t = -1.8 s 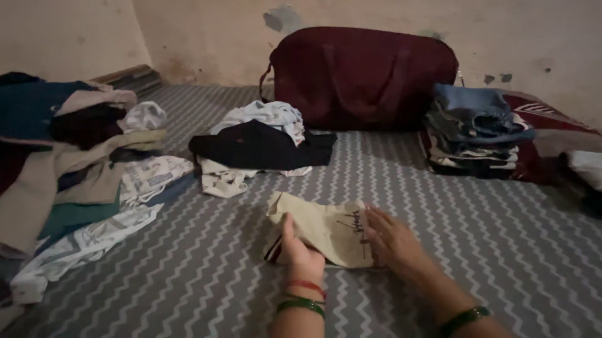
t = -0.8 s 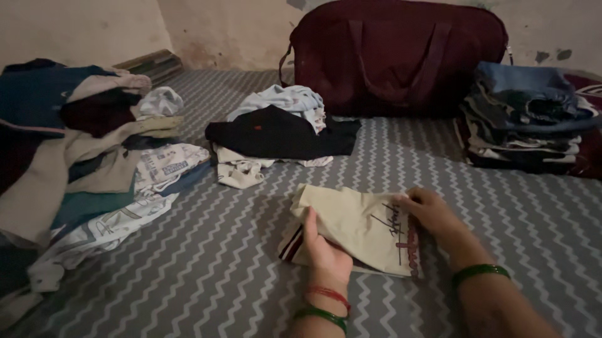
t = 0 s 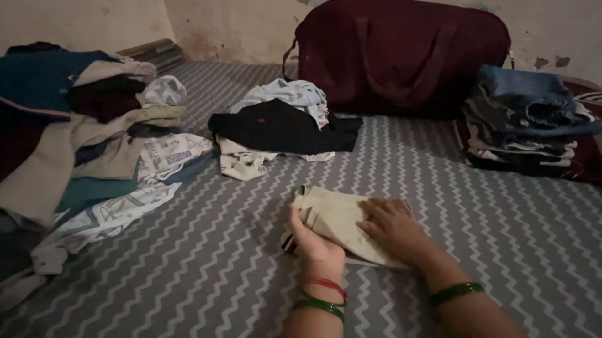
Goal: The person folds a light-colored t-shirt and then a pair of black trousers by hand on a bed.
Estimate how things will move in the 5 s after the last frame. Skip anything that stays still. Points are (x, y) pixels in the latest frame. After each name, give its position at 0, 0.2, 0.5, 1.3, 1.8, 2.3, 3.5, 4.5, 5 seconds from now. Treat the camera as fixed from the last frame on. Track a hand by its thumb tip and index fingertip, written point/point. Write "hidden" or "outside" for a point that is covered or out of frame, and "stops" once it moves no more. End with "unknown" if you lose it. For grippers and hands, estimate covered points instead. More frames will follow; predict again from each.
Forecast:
cream t-shirt with number 45: (350, 228) (351, 229) (345, 231) (361, 233) (358, 235) (370, 220) (384, 235) stops
left hand: (291, 207)/(312, 192) (271, 204)/(266, 198) (360, 196)/(365, 184) (359, 220)/(349, 200) (352, 218)/(331, 195) (360, 211)/(342, 189) (354, 222)/(356, 206) (326, 191)/(322, 191) (328, 199)/(323, 198)
right hand: (363, 226)/(366, 202) (361, 230)/(359, 208) (360, 232)/(361, 208) (383, 230)/(377, 214) (397, 217)/(401, 229) (404, 209)/(397, 207) (407, 199)/(413, 178) (427, 210)/(445, 216) (426, 210)/(444, 217)

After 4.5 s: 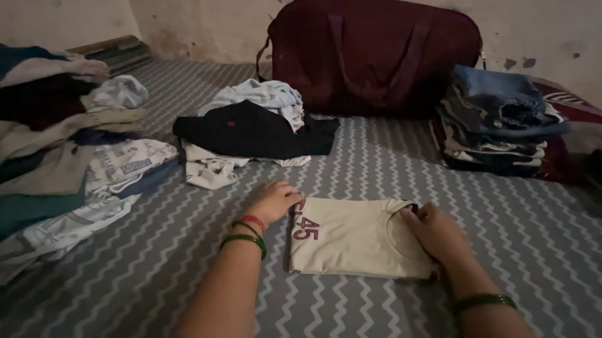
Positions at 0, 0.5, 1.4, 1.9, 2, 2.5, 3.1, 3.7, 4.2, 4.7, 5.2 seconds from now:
cream t-shirt with number 45: (361, 238) (362, 238) (360, 235) (362, 236) (364, 234) (406, 236) outside outside outside stops
left hand: (301, 196)/(297, 195) (303, 204)/(298, 203) (320, 233)/(295, 194) (314, 232)/(312, 206) (316, 231)/(314, 205) (366, 241)/(361, 202) outside outside outside outside (490, 286)/(477, 241)
right hand: (403, 212)/(421, 217) (402, 212)/(421, 218) (398, 214)/(422, 219) (399, 239)/(408, 240) (403, 229)/(402, 231) (466, 250)/(461, 242) outside outside outside outside (542, 302)/(534, 270)

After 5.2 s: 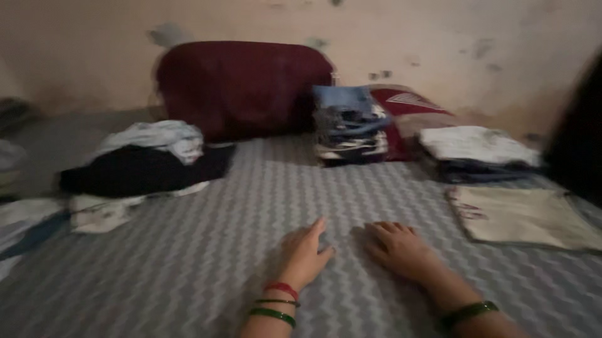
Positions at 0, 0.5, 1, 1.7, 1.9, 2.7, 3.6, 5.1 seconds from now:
black trousers with white piping: hidden outside outside outside outside outside (136, 249) (126, 242)
pale pink shorts: outside outside outside outside outside outside outside (25, 203)
left hand: (333, 247)/(323, 216) (154, 253)/(149, 245) (143, 262)/(144, 245) outside outside outside outside (66, 240)/(36, 214)
right hand: (369, 249)/(368, 228) (224, 263)/(232, 243) (164, 264)/(165, 248) outside outside outside (211, 194)/(226, 188) (131, 239)/(139, 222)

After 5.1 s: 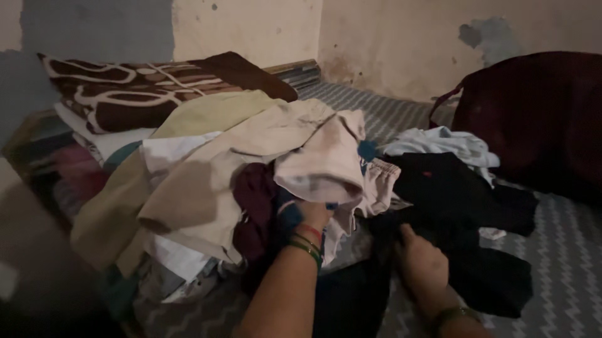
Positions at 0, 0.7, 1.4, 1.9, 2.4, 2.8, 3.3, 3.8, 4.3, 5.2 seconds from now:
black trousers with white piping: (414, 258) (411, 265) outside outside outside outside outside outside outside outside
teal shirt with pink trim: (290, 214) (283, 225) (296, 245) stops
pale pink shorts: (327, 161) (328, 177) (348, 185) stops
left hand: (339, 210)/(330, 175) (336, 222)/(326, 196) outside/(508, 332) outside/(504, 327) outside outside (516, 322)/(467, 283) outside outside outside
right hand: (394, 244)/(404, 229) (399, 254)/(400, 234) outside outside outside outside outside outside outside outside

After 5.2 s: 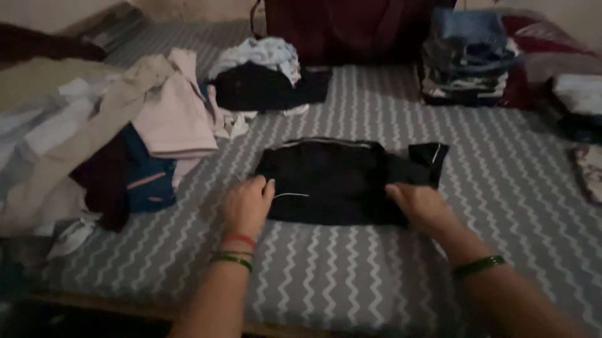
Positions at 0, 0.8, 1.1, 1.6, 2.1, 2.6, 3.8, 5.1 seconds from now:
black trousers with white piping: (339, 183) (335, 180) (334, 181) (335, 186) (334, 191) (340, 187) (368, 185) (332, 170)
left hand: (275, 179)/(265, 191) (376, 213)/(376, 210) (397, 228)/(383, 229) (374, 205)/(369, 174) (367, 199)/(374, 186) (377, 208)/(379, 194) (388, 161)/(390, 159) (266, 128)/(259, 127)
right hand: (389, 188)/(391, 189) (448, 183)/(462, 159) (416, 175)/(420, 164) (409, 186)/(424, 158) (477, 195)/(480, 190) (390, 178)/(405, 167) (421, 175)/(420, 158) (408, 132)/(409, 127)

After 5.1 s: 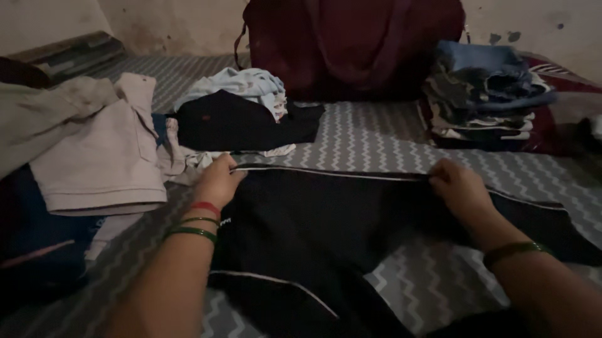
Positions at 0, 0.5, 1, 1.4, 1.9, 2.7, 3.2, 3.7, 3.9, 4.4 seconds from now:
black trousers with white piping: (334, 230) (349, 237) (369, 251) (368, 249) (368, 237) (355, 234) (351, 242) stops
left hand: (247, 173)/(238, 171) (337, 183)/(330, 179) (404, 251)/(394, 218) (404, 254)/(410, 257) (454, 191)/(451, 191) (475, 229)/(454, 198) (474, 229)/(456, 194) (471, 235)/(444, 199) (463, 248)/(437, 211) (325, 245)/(308, 215)
right hand: (433, 181)/(433, 174) (472, 202)/(469, 186) (546, 241)/(582, 241) (580, 236)/(592, 227) (522, 194)/(509, 186) (543, 189)/(554, 184) (455, 198)/(451, 180) (520, 211)/(553, 200) (516, 208)/(548, 193) (429, 230)/(430, 204)

